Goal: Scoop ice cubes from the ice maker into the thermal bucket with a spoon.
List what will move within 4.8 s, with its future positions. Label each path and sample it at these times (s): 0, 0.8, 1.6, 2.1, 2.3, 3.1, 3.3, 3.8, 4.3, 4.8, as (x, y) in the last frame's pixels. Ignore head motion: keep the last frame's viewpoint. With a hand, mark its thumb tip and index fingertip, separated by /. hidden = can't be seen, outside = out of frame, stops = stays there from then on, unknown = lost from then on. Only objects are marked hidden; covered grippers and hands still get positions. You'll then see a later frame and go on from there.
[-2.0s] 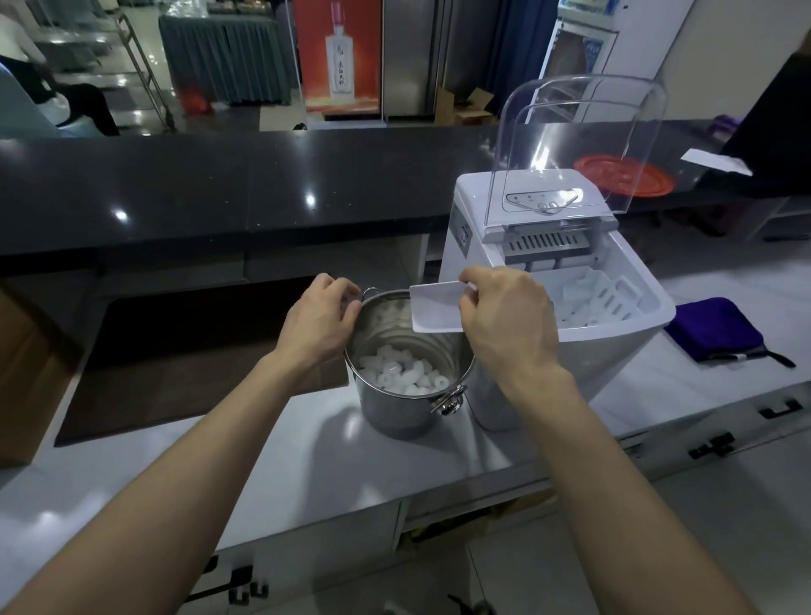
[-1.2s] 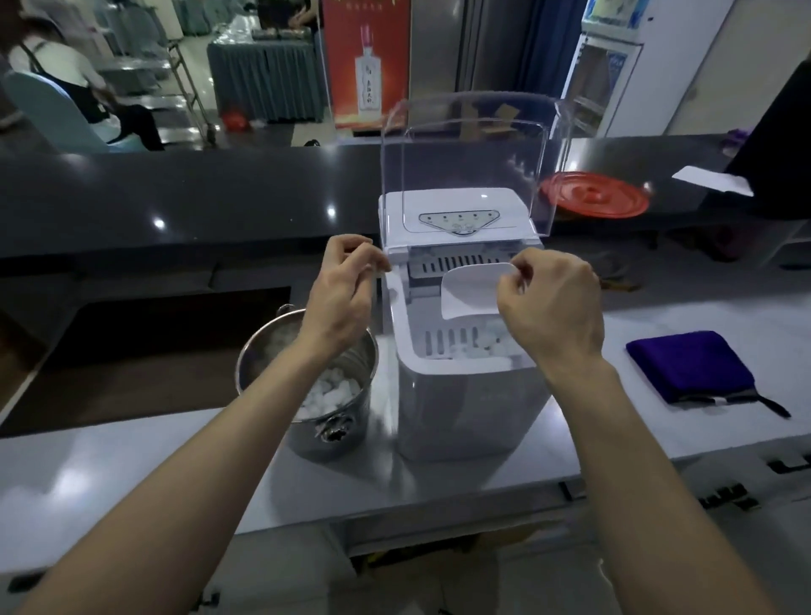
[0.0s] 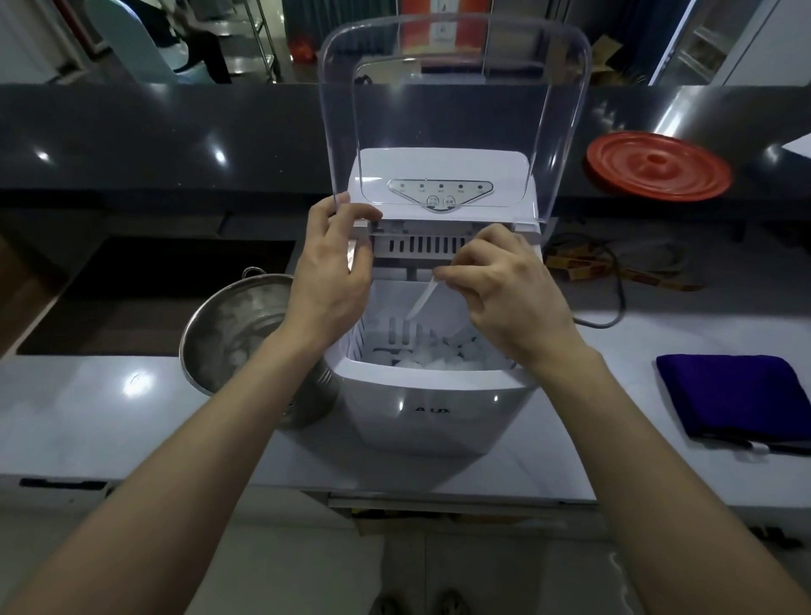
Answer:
white plastic ice scoop: (424, 298) (429, 303) (442, 297) (486, 304) (486, 301) (480, 320) (480, 318) (451, 330) (448, 335) (446, 336)
left hand: (365, 234)/(378, 216) (354, 247)/(375, 214) stops
right hand: (458, 278)/(443, 268) (469, 283)/(442, 273) (473, 285)/(454, 275) (492, 254)/(493, 219) (488, 252)/(493, 226) (504, 262)/(499, 274) (514, 267)/(505, 275) (484, 308)/(485, 323) (491, 314)/(486, 329) (488, 318)/(482, 328)

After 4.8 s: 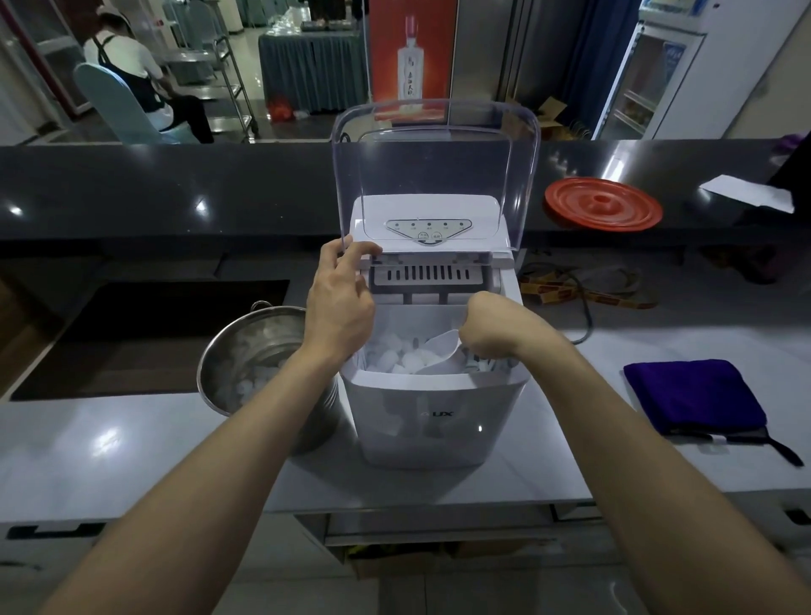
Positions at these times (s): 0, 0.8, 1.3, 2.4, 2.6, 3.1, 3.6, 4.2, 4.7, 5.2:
white plastic ice scoop: (441, 351) (418, 352) (415, 355) (428, 300) (427, 294) (409, 280) (301, 300) (300, 319) (285, 330) (288, 335)
left hand: (357, 277)/(377, 252) (358, 276)/(378, 251) (356, 276)/(380, 252) (344, 285)/(377, 252) (345, 285)/(378, 251) (316, 262)/(349, 246) (219, 282)/(240, 275) (248, 328)/(258, 330) (248, 328)/(263, 326) (251, 325)/(264, 324)
right hand: (476, 332)/(472, 342) (457, 340)/(449, 346) (440, 343)/(448, 364) (475, 301)/(467, 300) (471, 295)/(464, 293) (454, 282)/(446, 286) (336, 308)/(335, 311) (331, 318)/(342, 318) (325, 332)/(324, 327) (316, 324)/(309, 315)

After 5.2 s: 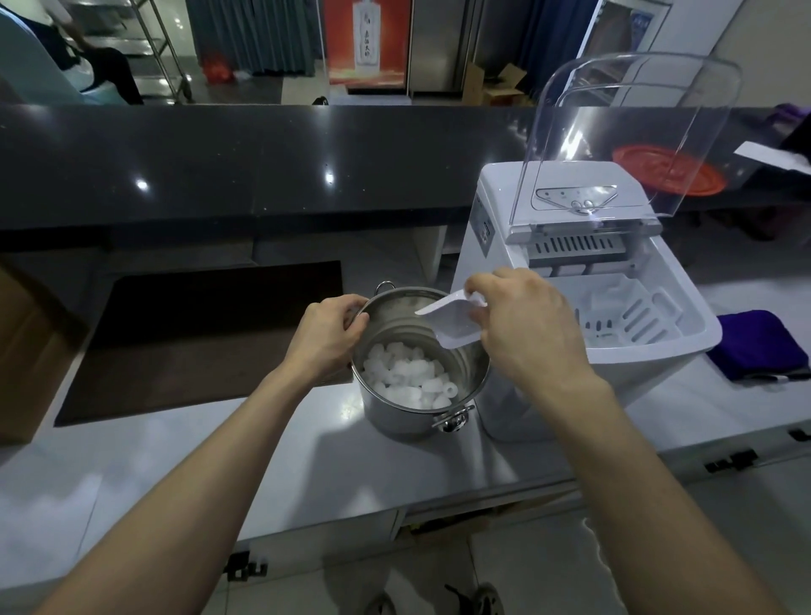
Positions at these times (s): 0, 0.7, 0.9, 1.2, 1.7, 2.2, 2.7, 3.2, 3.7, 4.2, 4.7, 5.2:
white plastic ice scoop: (452, 318) (464, 307) (475, 289) (506, 253) (535, 232) (621, 213) (596, 238) (578, 286) (572, 310) (578, 313) stops
left hand: (363, 312)/(373, 309) (364, 302)/(368, 308) (354, 294)/(358, 300) (396, 272)/(398, 284) (540, 277)/(538, 290) (607, 266)/(603, 274) (550, 258)/(553, 268) (548, 268)/(547, 278) (560, 276)/(544, 288) (559, 274)/(547, 292) (560, 269)/(546, 285) (550, 271)/(538, 290)
right hand: (486, 304)/(477, 295) (515, 306)/(484, 282) (521, 293)/(506, 271) (563, 282)/(553, 268) (579, 287)/(590, 281) (611, 280)/(634, 276) (661, 265)/(676, 263) (642, 275)/(639, 253) (642, 274)/(641, 250) (646, 281)/(642, 249) stops

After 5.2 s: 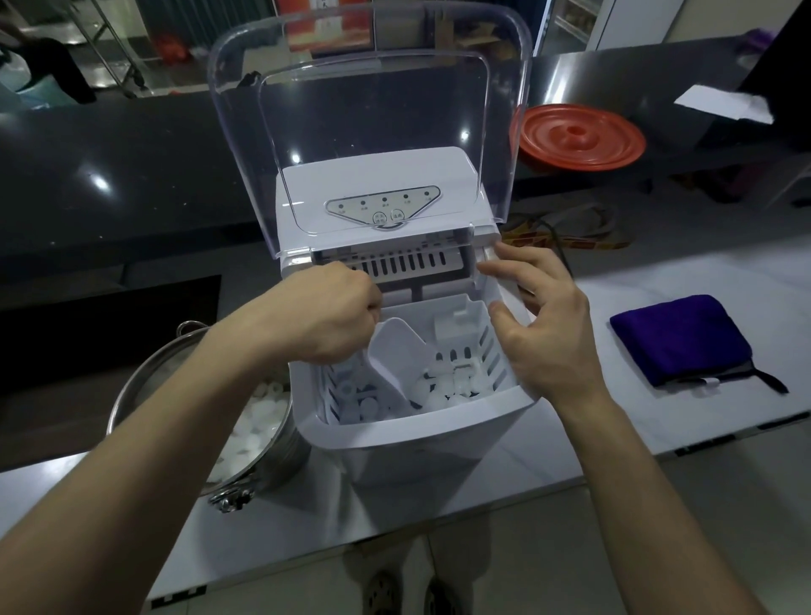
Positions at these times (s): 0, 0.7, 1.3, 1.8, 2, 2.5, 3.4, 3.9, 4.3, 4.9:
white plastic ice scoop: (399, 356) (411, 362) (431, 360) (444, 371) (448, 369) (447, 370) (446, 347) (425, 320) (371, 301) (155, 363)
left hand: (364, 302)/(354, 326) (374, 318)/(362, 335) (378, 327)/(378, 340) (397, 344)/(387, 357) (391, 357)/(391, 366) (387, 351)/(388, 368) (381, 327)/(379, 350) (364, 309)/(368, 334) (302, 302)/(307, 330) (78, 369)/(85, 399)
right hand: (491, 304)/(485, 266) (491, 303)/(486, 265) (493, 303)/(485, 265) (493, 302)/(486, 267) (491, 303)/(484, 267) (494, 302)/(488, 266) (547, 272)/(515, 260) (544, 263)/(510, 253) (494, 264)/(466, 255) (291, 345)/(302, 316)

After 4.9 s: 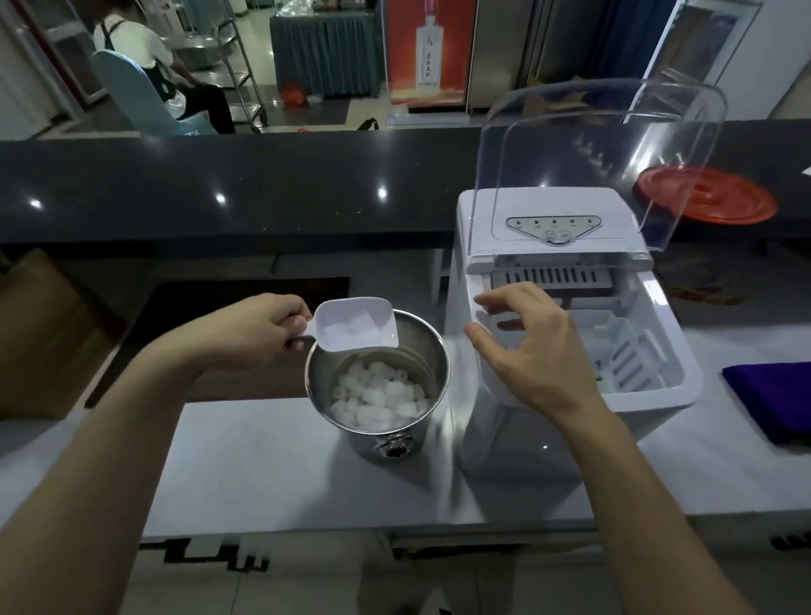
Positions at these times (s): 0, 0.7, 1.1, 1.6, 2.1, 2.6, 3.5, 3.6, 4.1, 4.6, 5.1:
white plastic ice scoop: (351, 325) (353, 346) (449, 307) (527, 313) (517, 341) (540, 353) (558, 377) (563, 376) (577, 378) stops
left hand: (301, 319)/(303, 342) (311, 330)/(317, 348) (395, 294)/(401, 317) (497, 279)/(487, 302) (527, 315)/(509, 312) (534, 304)/(517, 321) (518, 345)/(505, 363) (518, 348)/(507, 368) (524, 355)/(528, 373) (531, 352)/(532, 372) (534, 349)/(537, 372)
right hand: (472, 324)/(481, 303) (474, 330)/(479, 311) (558, 304)/(557, 288) (630, 305)/(630, 284) (633, 313)/(621, 294) (633, 316)/(619, 300) (646, 310)/(643, 277) stops

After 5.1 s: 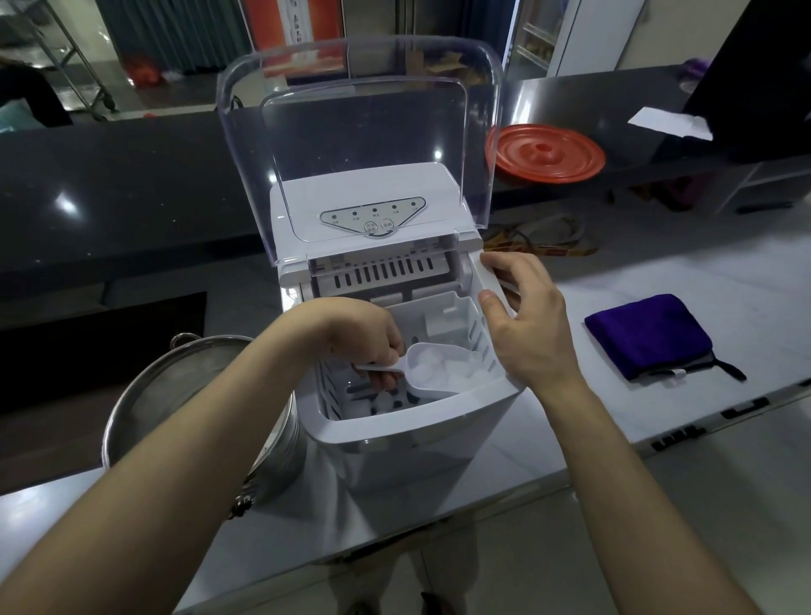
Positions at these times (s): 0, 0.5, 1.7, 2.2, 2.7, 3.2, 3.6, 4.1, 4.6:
white plastic ice scoop: (441, 369) (441, 361) (437, 344) (435, 334) (402, 301) (275, 310) (210, 364) (184, 395) (163, 425)
left hand: (390, 350)/(396, 374) (392, 340)/(397, 361) (386, 325)/(388, 344) (377, 316)/(381, 336) (338, 298)/(337, 321) (204, 316)/(213, 345) (144, 379)/(141, 416) (114, 418)/(111, 458) (121, 422)/(125, 447)
right hand: (483, 290)/(485, 256) (487, 287)/(484, 256) (512, 285)/(488, 256) (513, 275)/(488, 257) (495, 270)/(486, 254) (456, 294)/(462, 268) (456, 296)/(461, 276) (314, 332)/(316, 317) (297, 360)/(295, 342)

